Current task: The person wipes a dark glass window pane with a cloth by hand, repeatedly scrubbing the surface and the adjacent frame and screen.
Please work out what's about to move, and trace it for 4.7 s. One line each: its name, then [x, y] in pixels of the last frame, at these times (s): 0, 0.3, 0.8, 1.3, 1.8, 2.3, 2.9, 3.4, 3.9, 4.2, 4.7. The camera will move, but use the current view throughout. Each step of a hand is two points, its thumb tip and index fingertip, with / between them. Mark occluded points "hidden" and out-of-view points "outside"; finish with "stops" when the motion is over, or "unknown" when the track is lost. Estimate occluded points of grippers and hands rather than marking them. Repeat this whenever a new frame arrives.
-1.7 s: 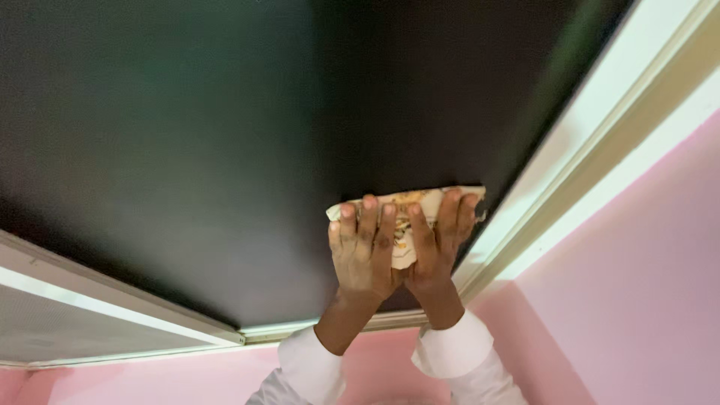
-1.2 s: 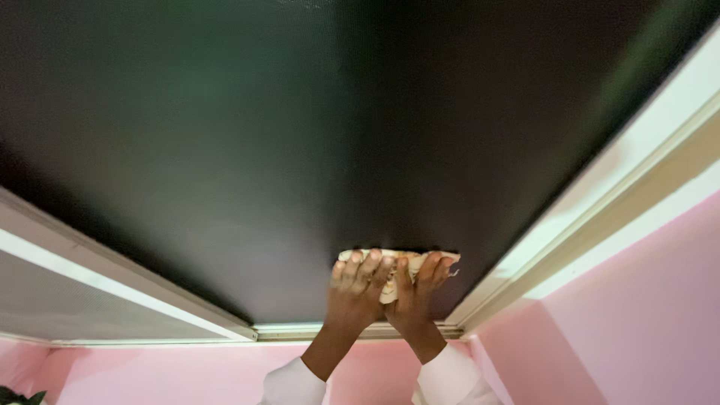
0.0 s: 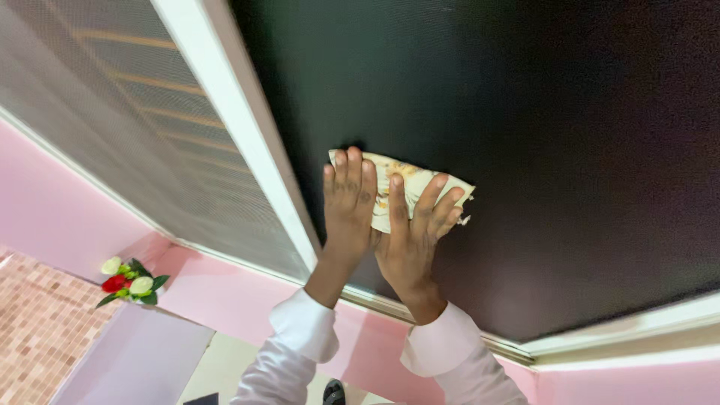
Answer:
cream patterned cloth: [399, 191] [369, 242] [373, 168] [377, 245] [390, 201] [394, 219] [386, 254] [405, 256] [408, 263] [410, 212] [391, 260]
left hand: [378, 199]/[364, 163] [362, 240]/[341, 223] [369, 181]/[334, 141] [373, 248]/[362, 226] [381, 207]/[375, 179] [386, 222]/[378, 197] [388, 259]/[372, 238] [402, 259]/[391, 244] [407, 262]/[406, 242] [398, 221]/[396, 192] [390, 263]/[381, 245]
right hand: [369, 218]/[396, 185] [367, 254]/[363, 233] [376, 192]/[378, 157] [376, 258]/[378, 237] [381, 221]/[394, 191] [387, 242]/[390, 211] [382, 269]/[382, 246] [382, 271]/[403, 248] [398, 277]/[412, 252] [391, 230]/[401, 200] [378, 271]/[388, 251]

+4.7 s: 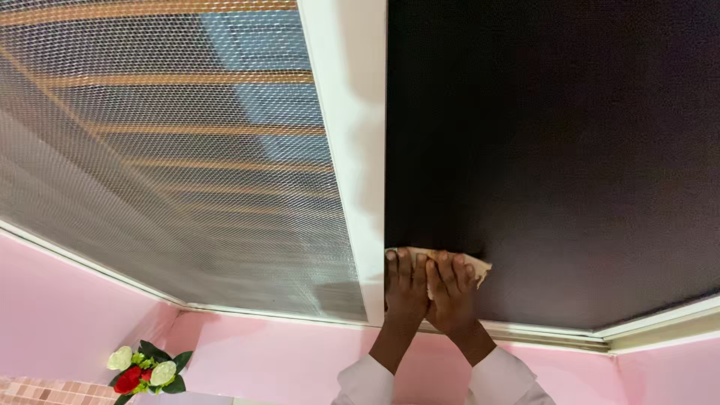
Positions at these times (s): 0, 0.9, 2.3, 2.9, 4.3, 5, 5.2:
cream patterned cloth: [434, 268] [451, 264] [446, 242] [421, 287] [445, 304] [399, 316] [320, 306]
white-framed sliding mesh screen: [197, 158] [197, 158] [197, 158] [197, 158] [279, 186] [317, 189] [289, 189]
left hand: [431, 271]/[419, 254] [462, 276]/[446, 251] [434, 263]/[435, 236] [418, 296]/[406, 275] [453, 330]/[454, 310] [396, 309]/[389, 288] [327, 306]/[296, 276]
right hand: [424, 283]/[432, 259] [452, 286]/[458, 254] [443, 274]/[457, 238] [419, 308]/[418, 282] [452, 321]/[469, 285] [479, 281]/[510, 278] [470, 282]/[506, 282]

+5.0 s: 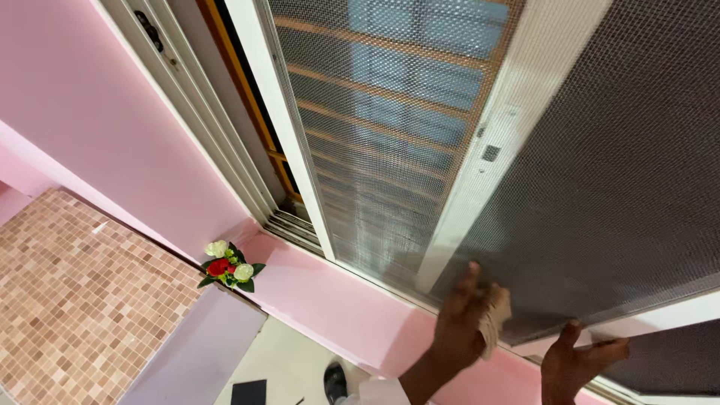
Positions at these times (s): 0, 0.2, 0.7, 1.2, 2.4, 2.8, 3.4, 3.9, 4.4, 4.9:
cream patterned cloth: [493, 318] [434, 278] [381, 253] [413, 271] [509, 319] [486, 330] [473, 299] [535, 310] [510, 311] [503, 295]
white-framed sliding mesh screen: [484, 169] [465, 160] [385, 123] [356, 104] [559, 241] stops
white-framed dark glass sliding pane: [608, 208] [608, 208] [608, 208] [608, 208] [608, 208] [708, 231] [662, 206] [630, 185] [636, 191] [677, 199]
left hand: [492, 311]/[492, 289] [438, 280]/[423, 242] [364, 260]/[362, 218] [388, 286]/[397, 241] [504, 312]/[500, 291] [483, 302]/[486, 282] [487, 307]/[490, 281] [531, 316]/[531, 282] [514, 314]/[507, 284] [503, 298]/[498, 265]
right hand: [574, 321]/[612, 333] [563, 318]/[601, 333] [466, 295]/[528, 316] [457, 304]/[501, 291] outside outside outside outside outside outside

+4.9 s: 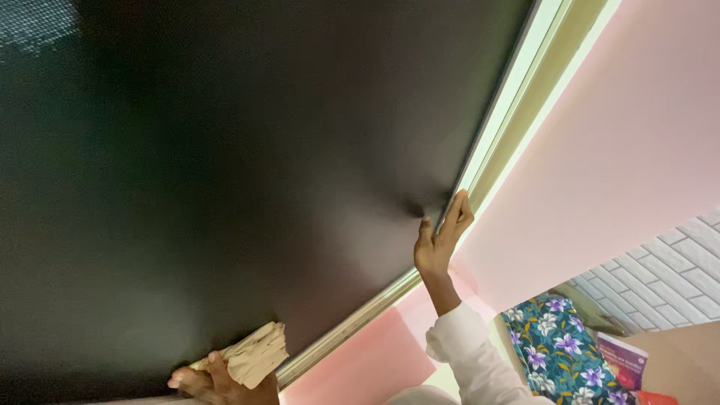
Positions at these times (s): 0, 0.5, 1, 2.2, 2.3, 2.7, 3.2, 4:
cream patterned cloth: [248, 357] [253, 361] [242, 359] [241, 372] [248, 370] [272, 320] [269, 313] [281, 290]
white-framed dark glass sliding pane: [225, 180] [214, 185] [189, 192] outside outside outside stops
white-framed dark glass sliding pane: hidden hidden hidden [248, 141] [220, 151] [227, 167] [251, 165] [260, 163]
left hand: [257, 351]/[208, 355] [262, 354]/[213, 357] [262, 355]/[201, 355] [231, 373]/[196, 360] [245, 368]/[206, 356] [278, 340]/[239, 315] [263, 315]/[232, 316] [313, 277]/[274, 279]
right hand: [427, 214]/[464, 190] [426, 213]/[462, 195] [398, 240]/[416, 217] [358, 266]/[387, 225] [372, 237]/[404, 202] [386, 217]/[413, 192] [442, 179]/[460, 158] [368, 247]/[399, 206]

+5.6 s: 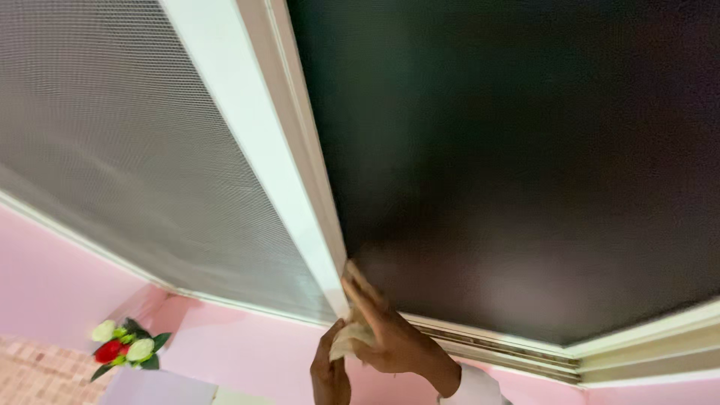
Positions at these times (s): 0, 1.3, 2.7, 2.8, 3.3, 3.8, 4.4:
cream patterned cloth: [351, 337] [328, 350] [395, 244] [407, 237] [342, 197] [373, 226] [381, 191]
white-framed sliding mesh screen: [158, 158] hidden [520, 335] stops
left hand: [336, 342]/[337, 317] [314, 350]/[317, 325] [416, 277]/[391, 239] [422, 271]/[413, 252] [341, 221]/[326, 190] [381, 254]/[367, 218] [385, 228]/[381, 200]

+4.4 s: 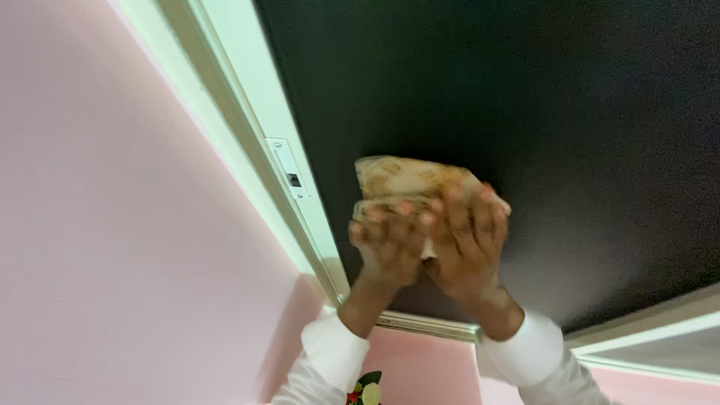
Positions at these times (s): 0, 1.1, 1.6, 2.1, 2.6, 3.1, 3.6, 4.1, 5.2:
cream patterned cloth: [422, 200] [354, 177] [351, 191] [376, 188] [395, 168] [416, 160] [434, 187] [395, 205] [402, 101]
white-framed dark glass sliding pane: [506, 152] [506, 152] [467, 154] [461, 146] [429, 147] [429, 147] [429, 147] [429, 147] [394, 141]
left hand: [427, 237]/[427, 209] [344, 191]/[307, 172] [334, 198]/[314, 178] [364, 204]/[342, 176] [380, 180]/[365, 148] [416, 185]/[396, 154] [434, 198]/[431, 168] [389, 213]/[378, 192] [390, 134]/[377, 90]
right hand: [426, 237]/[445, 197] [335, 200]/[331, 164] [348, 207]/[333, 182] [367, 211]/[360, 177] [392, 195]/[385, 157] [410, 193]/[416, 155] [429, 212]/[440, 174] [388, 226]/[395, 196] [387, 152]/[400, 100]

